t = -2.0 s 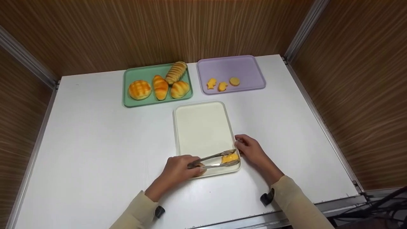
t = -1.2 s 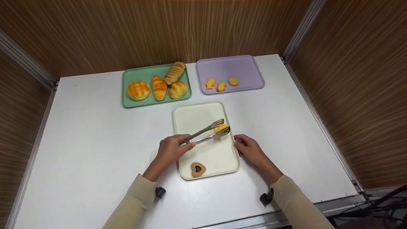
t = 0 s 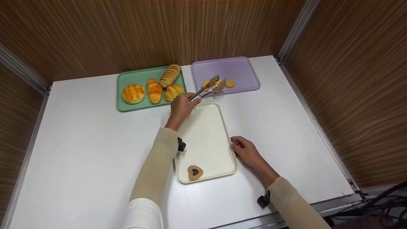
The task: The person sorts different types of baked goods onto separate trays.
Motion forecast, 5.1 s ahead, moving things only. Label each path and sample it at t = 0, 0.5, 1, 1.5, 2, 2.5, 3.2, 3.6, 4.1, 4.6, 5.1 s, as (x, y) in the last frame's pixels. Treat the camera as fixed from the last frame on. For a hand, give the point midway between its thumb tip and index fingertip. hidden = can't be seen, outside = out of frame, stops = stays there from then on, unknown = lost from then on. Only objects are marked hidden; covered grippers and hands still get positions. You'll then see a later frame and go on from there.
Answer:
metal tongs: (205, 90) (207, 87) (208, 84) (211, 81) (212, 81) (208, 90) (187, 145) (181, 167) (179, 180) (169, 177) (168, 178)
yellow fish-shaped cookie: (218, 83) (219, 79) (219, 76) (221, 73) (217, 78) stops
left hand: (203, 97) (206, 93) (206, 90) (208, 86) (212, 87) (206, 96) (183, 150) (176, 171) (175, 184) (165, 181) (162, 183)

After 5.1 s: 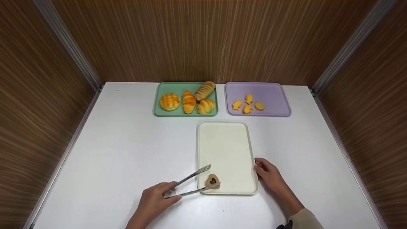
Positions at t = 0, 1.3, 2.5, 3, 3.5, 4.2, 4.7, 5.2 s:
metal tongs: (189, 185) (188, 186) (191, 161) (199, 144) (211, 125) (224, 106) (228, 101) (228, 102)
heart-shaped cookie with dark center: (212, 181) (211, 180) (214, 156) (221, 140) (230, 119) (238, 99) stops
left hand: (183, 188) (182, 188) (186, 164) (194, 147) (206, 128) (222, 113) (228, 108) (228, 109)

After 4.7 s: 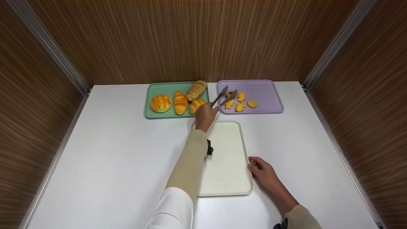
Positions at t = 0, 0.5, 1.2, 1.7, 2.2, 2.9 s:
metal tongs: (220, 101) (220, 101) (209, 105) (169, 128) (153, 148) (150, 148)
left hand: (221, 107) (220, 108) (208, 111) (170, 137) (155, 159) (150, 156)

